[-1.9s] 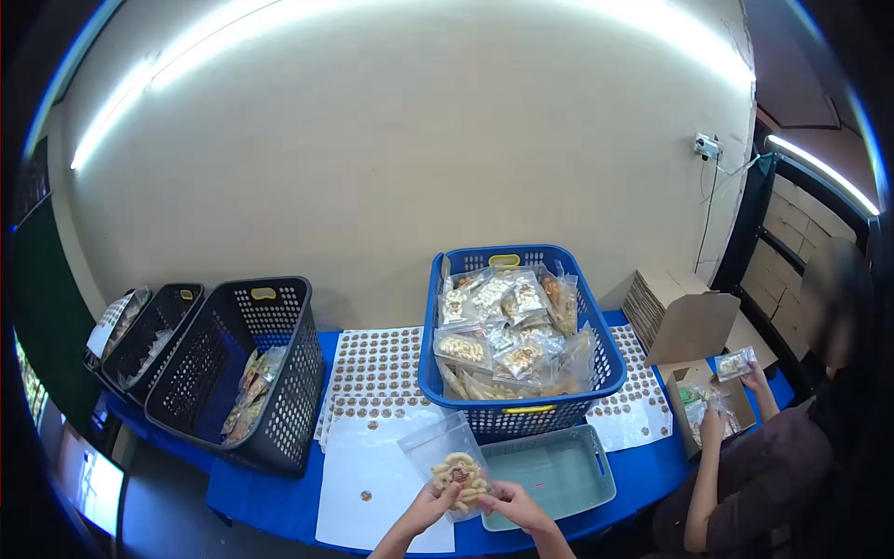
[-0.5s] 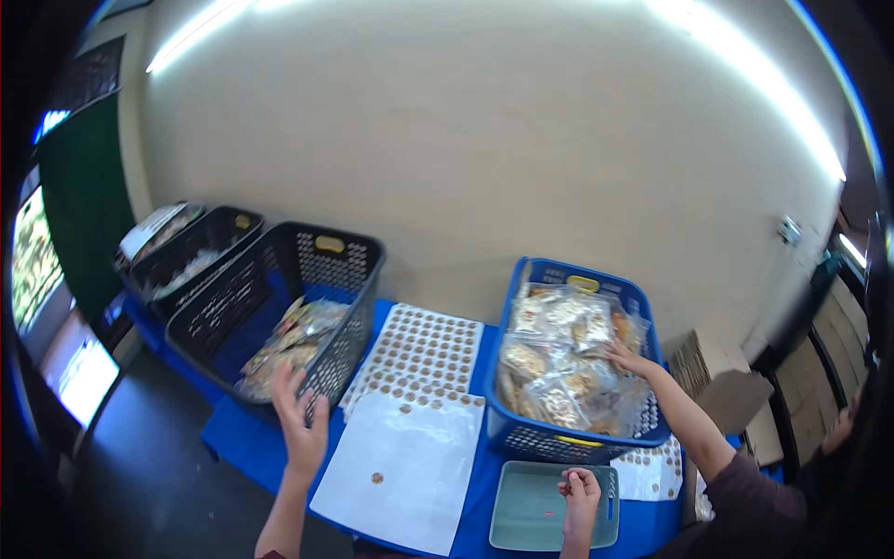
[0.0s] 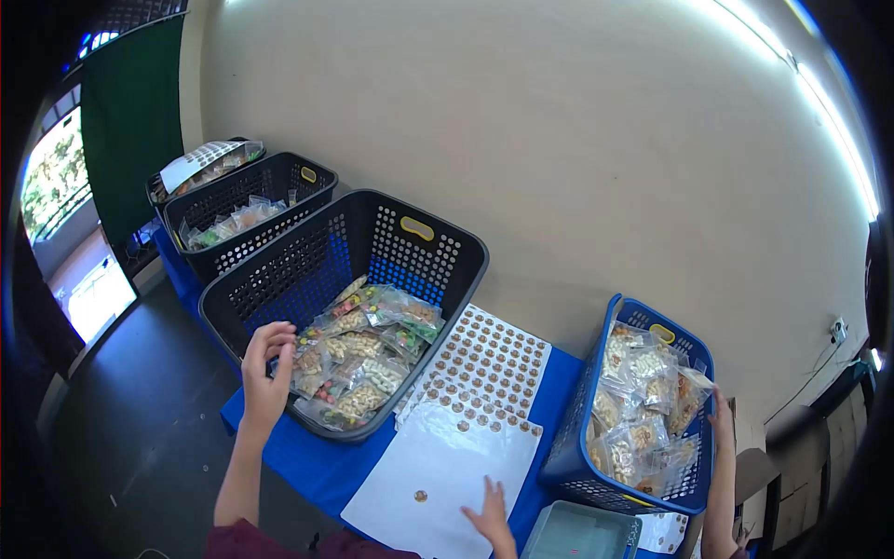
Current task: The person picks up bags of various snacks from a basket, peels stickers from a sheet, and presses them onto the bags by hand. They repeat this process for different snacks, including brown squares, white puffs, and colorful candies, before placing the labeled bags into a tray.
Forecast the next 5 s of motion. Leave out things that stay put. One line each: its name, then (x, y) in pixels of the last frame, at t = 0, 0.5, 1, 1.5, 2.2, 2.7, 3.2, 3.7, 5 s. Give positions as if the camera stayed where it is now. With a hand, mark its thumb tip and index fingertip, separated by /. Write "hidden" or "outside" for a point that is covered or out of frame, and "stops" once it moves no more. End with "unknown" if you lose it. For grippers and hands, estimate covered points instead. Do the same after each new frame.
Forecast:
clear bag of brown squares: (411, 310) (411, 310) (411, 310) (414, 303) (427, 364) (453, 498) (427, 500) (416, 489) (345, 338)
left hand: (288, 346)/(287, 327) (386, 317)/(389, 306) (381, 308)/(375, 308) (399, 297)/(396, 300) (401, 356)/(415, 325) (447, 493)/(457, 453) (422, 494)/(430, 498) (419, 490)/(425, 491) (313, 349)/(325, 333)
right hand: (462, 510)/(491, 480) (421, 526)/(455, 503) (420, 532)/(454, 501) (419, 532)/(453, 501) (419, 533)/(454, 503) (452, 522)/(441, 519) (419, 524)/(405, 526) (410, 516)/(409, 516) (480, 440)/(498, 428)

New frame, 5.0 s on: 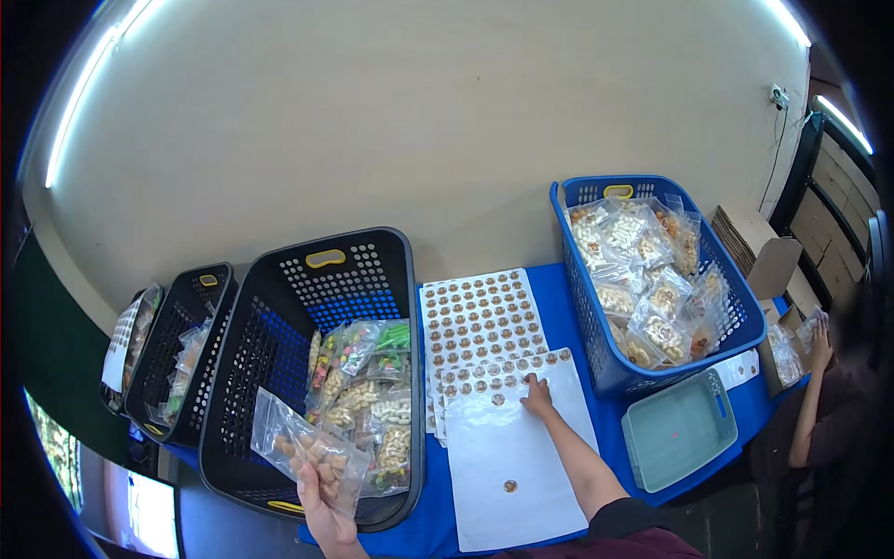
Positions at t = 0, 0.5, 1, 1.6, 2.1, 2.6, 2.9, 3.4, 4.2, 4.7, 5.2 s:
clear bag of brown squares: (311, 453) (313, 454) (322, 450) (331, 463) (312, 467) (319, 464) (428, 495) (617, 461) (610, 451) (604, 444) (599, 445)
round brown sticker: (528, 379) (525, 387) (560, 415) (680, 430) (698, 422) (692, 424) (685, 444) (630, 474) (613, 459) (607, 453) (602, 449)
left hand: (302, 467)/(302, 441) (306, 469)/(311, 446) (322, 466)/(324, 448) (341, 473)/(337, 458) (329, 475)/(315, 459) (338, 476)/(324, 460) (450, 499)/(433, 475) (606, 468)/(604, 446) (614, 465)/(601, 439) (606, 461)/(599, 441) (598, 455)/(595, 438)
right hand: (521, 401)/(529, 379) (521, 399)/(527, 386) (570, 417)/(566, 413) (700, 434)/(684, 415) (704, 428)/(698, 412) (696, 434)/(694, 425) (694, 441)/(693, 436) (646, 469)/(650, 443) (630, 454)/(652, 426) (613, 433)/(610, 431) (610, 459)/(608, 435)

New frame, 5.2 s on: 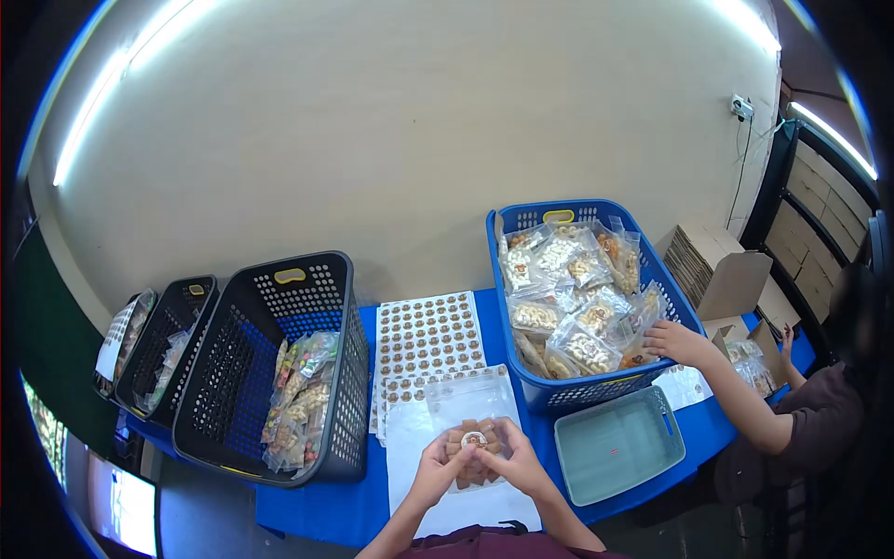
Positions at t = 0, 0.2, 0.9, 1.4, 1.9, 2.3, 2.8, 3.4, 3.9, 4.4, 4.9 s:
clear bag of brown squares: (471, 437) (475, 440) (476, 451) (454, 445) (454, 436) (455, 408) (462, 398) (468, 416) (478, 443) (464, 458) (465, 466)
round brown sticker: (474, 442) (478, 444) (475, 456) (454, 446) (456, 439) (457, 421) (463, 411) (467, 425) (478, 446) (465, 461) (467, 472)
left hand: (468, 446)/(473, 432) (472, 453)/(475, 435) (474, 467)/(473, 443) (453, 446)/(453, 434) (458, 443)/(456, 432) (456, 428)/(457, 420) (464, 417)/(462, 406) (464, 426)/(466, 417) (473, 450)/(479, 437) (456, 457)/(464, 453) (458, 468)/(464, 461)
right hand: (477, 451)/(482, 430) (485, 448)/(482, 430) (476, 446)/(477, 443) (462, 453)/(461, 440) (463, 436)/(462, 428) (461, 417)/(462, 408) (469, 414)/(472, 399) (475, 418)/(472, 413) (487, 435)/(484, 431) (468, 460)/(475, 453) (471, 464)/(477, 462)

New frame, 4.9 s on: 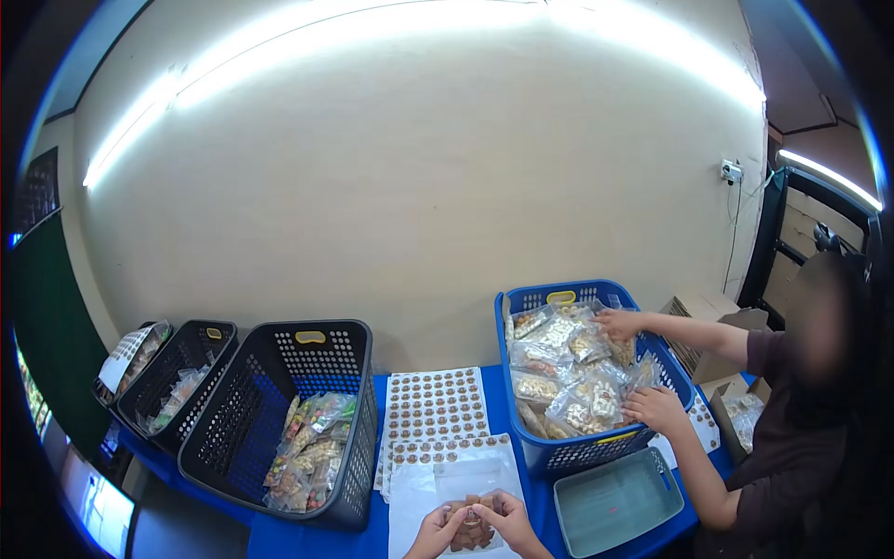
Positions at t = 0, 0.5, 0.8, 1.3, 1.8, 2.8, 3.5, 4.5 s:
clear bag of brown squares: (469, 510) (468, 511) (474, 507) (476, 510) (476, 535) outside outside (522, 541)
round brown sticker: (471, 516) (473, 515) (483, 515) (476, 521) (479, 550) hidden hidden hidden
left hand: (462, 512)/(468, 507) (467, 515)/(470, 510) (476, 514)/(480, 510) (473, 529)/(473, 519) (469, 549)/(479, 546) outside outside (545, 532)/(537, 533)
right hand: (475, 507)/(481, 507) (478, 509)/(478, 506) (489, 507)/(487, 500) (481, 527)/(491, 510) (481, 556)/(478, 554) outside outside (550, 547)/(556, 545)

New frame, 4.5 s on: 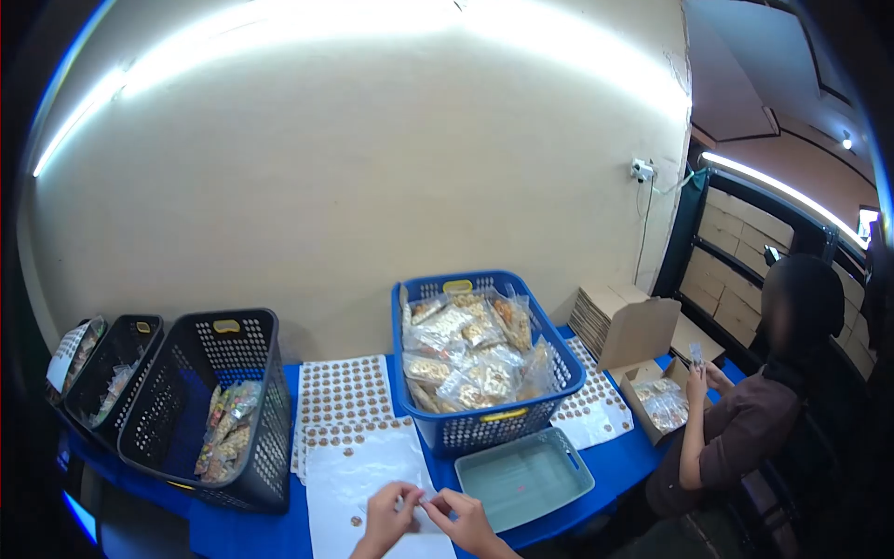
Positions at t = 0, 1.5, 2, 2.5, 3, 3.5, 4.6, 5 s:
clear bag of brown squares: (420, 511) (626, 423) (453, 388) stops
clear bag of white puffs: hidden hidden hidden hidden (265, 479) (261, 473) (265, 422) (373, 467)
left hand: (421, 494)/(415, 495) (310, 491)/(313, 487) (227, 494)/(228, 490) (215, 358)/(215, 355) (255, 466)/(254, 459) (280, 495)/(268, 470) (289, 450)/(237, 398) (319, 509)/(310, 481)
right hand: (427, 508)/(434, 508) (591, 401)/(587, 395) (500, 438)/(494, 442) (444, 439)/(441, 441) (436, 485)/(438, 484) (402, 493)/(401, 487) (363, 498)/(356, 497) (376, 472)/(371, 465)

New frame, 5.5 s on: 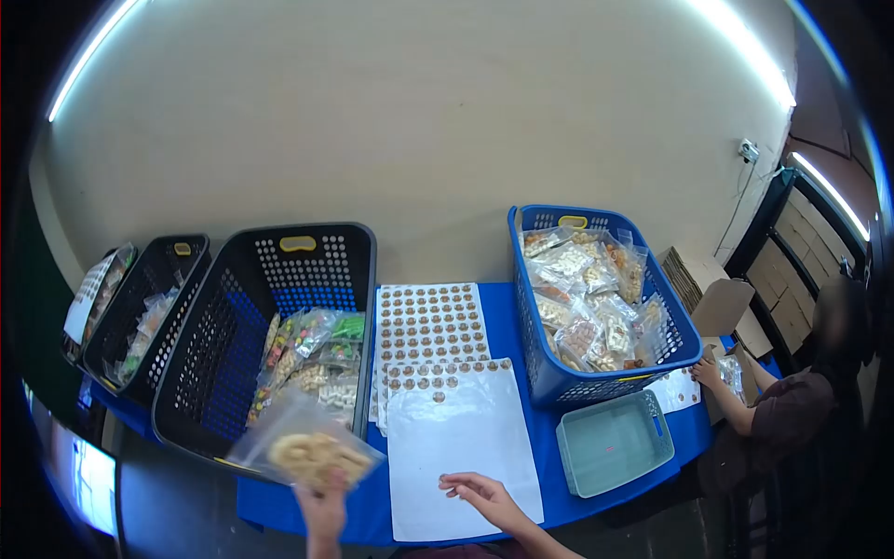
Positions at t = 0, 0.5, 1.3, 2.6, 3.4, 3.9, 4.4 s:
clear bag of white puffs: (307, 450) (254, 415) (248, 417) (251, 402) (531, 449) (631, 424) (636, 434)
round brown sticker: hidden (449, 381) (451, 381) (471, 507) (625, 436) (657, 429) (654, 436)
left hand: (333, 469)/(317, 450) (266, 430)/(262, 425) (264, 429)/(255, 426) (244, 417)/(251, 405) (524, 450)/(529, 447) (622, 431)/(621, 427) (629, 443)/(624, 439)
right hand: (462, 489)/(447, 478) (450, 443)/(454, 433) (449, 404)/(456, 379) (471, 507)/(469, 506) (621, 439)/(618, 430) (646, 436)/(652, 421) (648, 441)/(653, 425)

